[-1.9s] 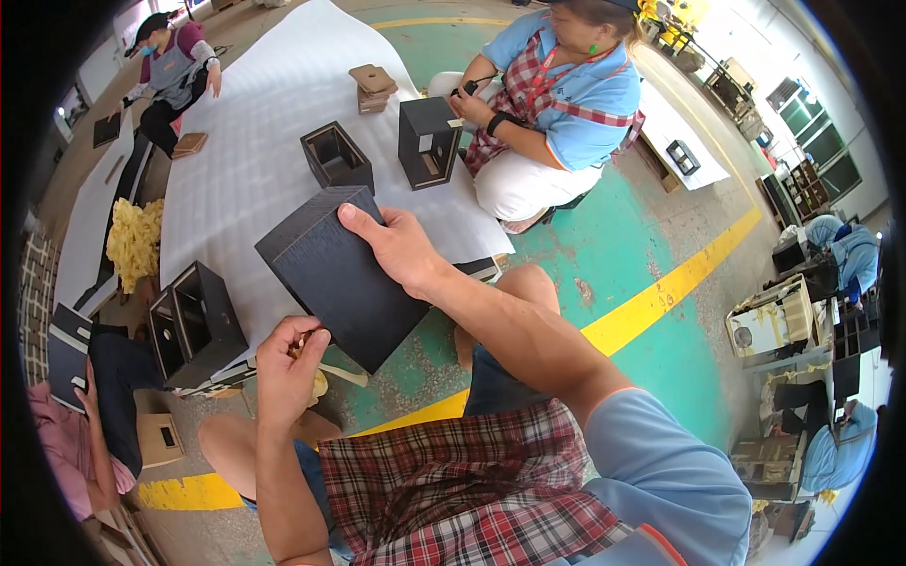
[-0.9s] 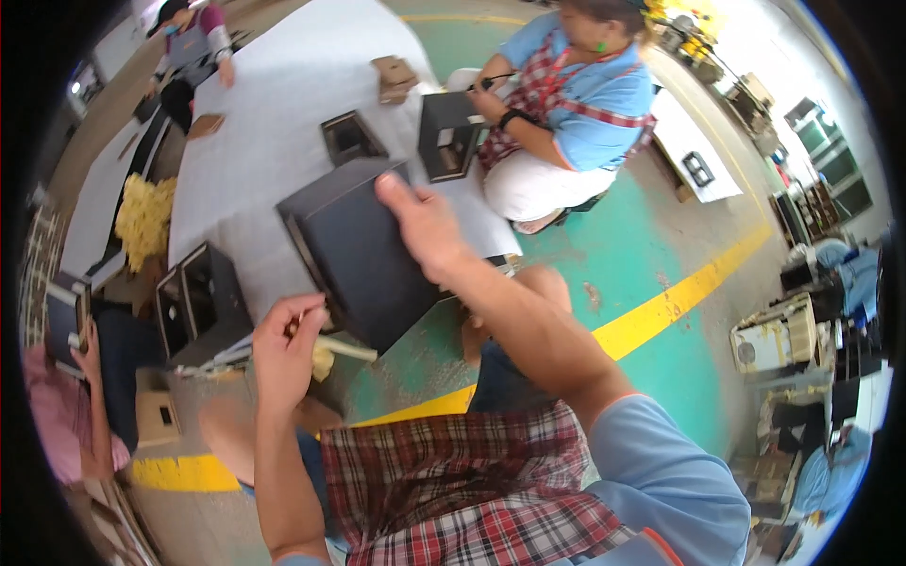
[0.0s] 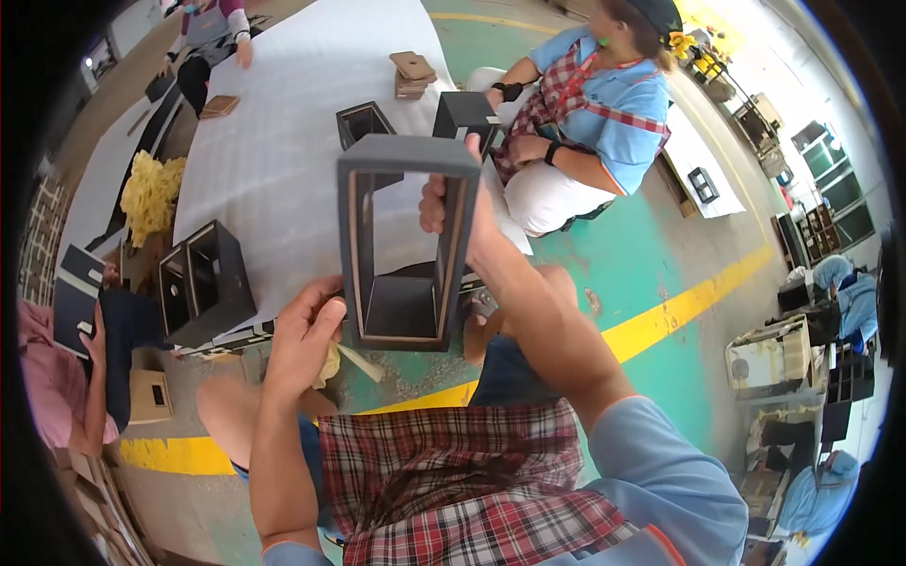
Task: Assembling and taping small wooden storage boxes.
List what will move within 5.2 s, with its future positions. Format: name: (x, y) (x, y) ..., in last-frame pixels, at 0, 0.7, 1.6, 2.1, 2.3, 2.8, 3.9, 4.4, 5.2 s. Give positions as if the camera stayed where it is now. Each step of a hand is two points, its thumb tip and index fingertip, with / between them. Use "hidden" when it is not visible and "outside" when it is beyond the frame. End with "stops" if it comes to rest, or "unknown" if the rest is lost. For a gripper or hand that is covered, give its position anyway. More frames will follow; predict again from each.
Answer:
black wooden box frame: (406, 241) (386, 244) (383, 249) (371, 247) (385, 251) (372, 251) (349, 279) (353, 274) (362, 263)
strip of yellowish masking tape: (360, 364) (358, 358) (357, 352) (333, 322) (323, 298) (296, 268) hidden (289, 329) (312, 294)
left hand: (342, 300)/(343, 283) (328, 290)/(341, 302) (320, 287)/(336, 303) (308, 291)/(312, 289) (326, 296)/(317, 270) (297, 283)/(286, 259) (275, 270)/(299, 262) (234, 267)/(257, 275) (340, 285)/(318, 295)
right hand: (478, 137)/(449, 192) (454, 144)/(403, 173) (446, 150)/(397, 180) (426, 155)/(385, 188) (453, 156)/(411, 176) (440, 154)/(400, 177) (408, 175)/(369, 201) (407, 171)/(378, 202) (421, 161)/(390, 189)

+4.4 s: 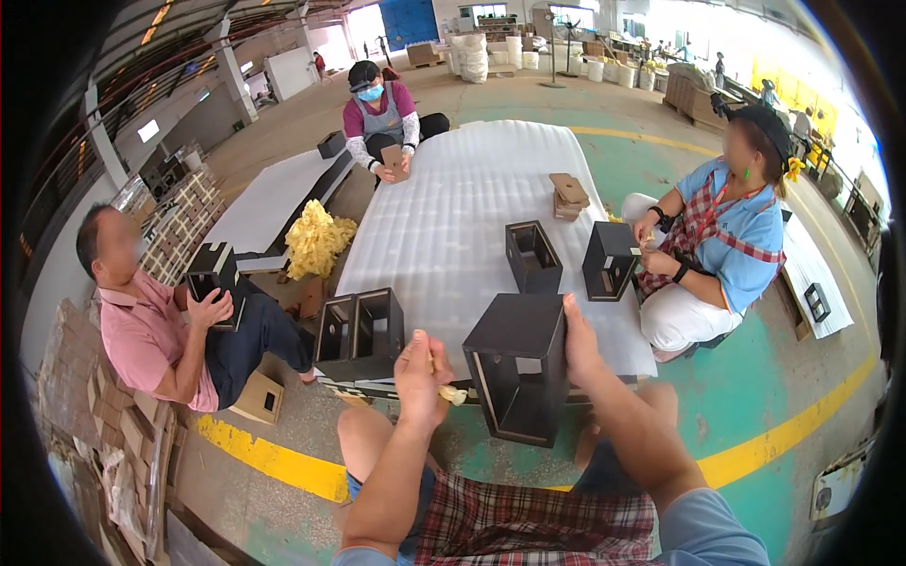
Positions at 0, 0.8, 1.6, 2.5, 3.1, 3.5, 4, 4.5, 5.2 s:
black wooden box frame: (518, 365) (530, 357) (569, 340) (522, 346) (472, 333) (441, 314) (412, 333) stops
black wooden box frame: (532, 258) (532, 258) (532, 258) (532, 258) (532, 258) (532, 258) (532, 258) (522, 289) (457, 340)
strip of yellowish masking tape: (450, 393) (475, 373) hidden hidden hidden hidden (380, 371) (402, 384) hidden
left hand: (419, 333)/(436, 346) (500, 371)/(479, 374) (406, 367)/(400, 349) (515, 411)/(504, 388) (445, 368)/(443, 369) (337, 342)/(338, 335) (392, 360)/(393, 350) (421, 386)/(420, 369) (271, 457)/(262, 435)
right hand: (571, 292)/(541, 312) (582, 286)/(552, 303) (620, 270)/(592, 304) (570, 273)/(539, 290) (490, 360)/(482, 361) (426, 336)/(443, 338) (455, 274)/(466, 254) (507, 316)/(518, 299) (499, 318)/(491, 310)

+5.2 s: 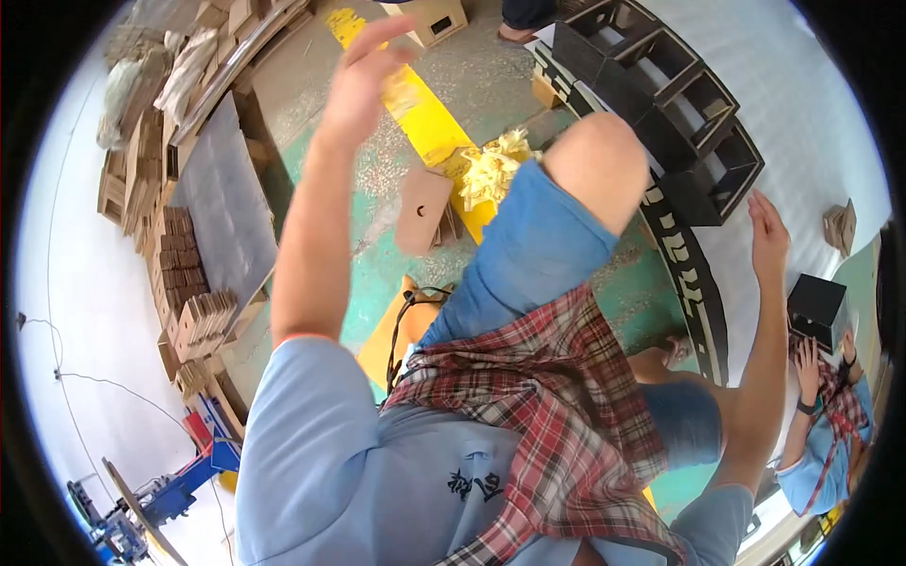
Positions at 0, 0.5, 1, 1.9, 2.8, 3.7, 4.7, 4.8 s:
left hand: (397, 55)/(409, 23) (408, 176)/(402, 168) (600, 178)/(604, 168) (743, 176)/(750, 161) (629, 529)/(638, 525) (604, 508)/(632, 501) (647, 508)/(658, 504) (658, 506)/(663, 502)
right hand: (756, 206)/(755, 191) (742, 240)/(738, 226) (704, 289)/(703, 277) (729, 300)/(729, 285) (778, 249)/(770, 241) (739, 225)/(734, 218) (766, 242)/(762, 234) (779, 244)/(775, 236)

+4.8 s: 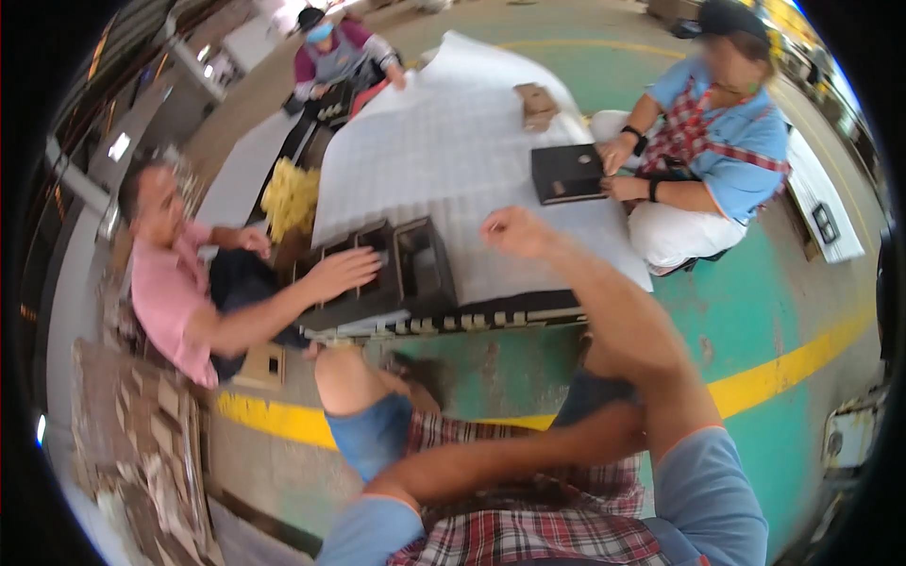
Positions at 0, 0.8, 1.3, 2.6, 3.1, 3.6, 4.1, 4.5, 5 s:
left hand: (653, 441)/(659, 431) (469, 343)/(465, 330) (464, 309)/(453, 302) (444, 296)/(437, 276) (459, 324)/(459, 294) (462, 334)/(462, 305) stops
right hand: (487, 237)/(484, 236) (533, 276)/(533, 263) (550, 319)/(553, 297) (518, 195)/(513, 187) (522, 268)/(526, 251) (527, 267)/(529, 252) (525, 261)/(528, 249) stops

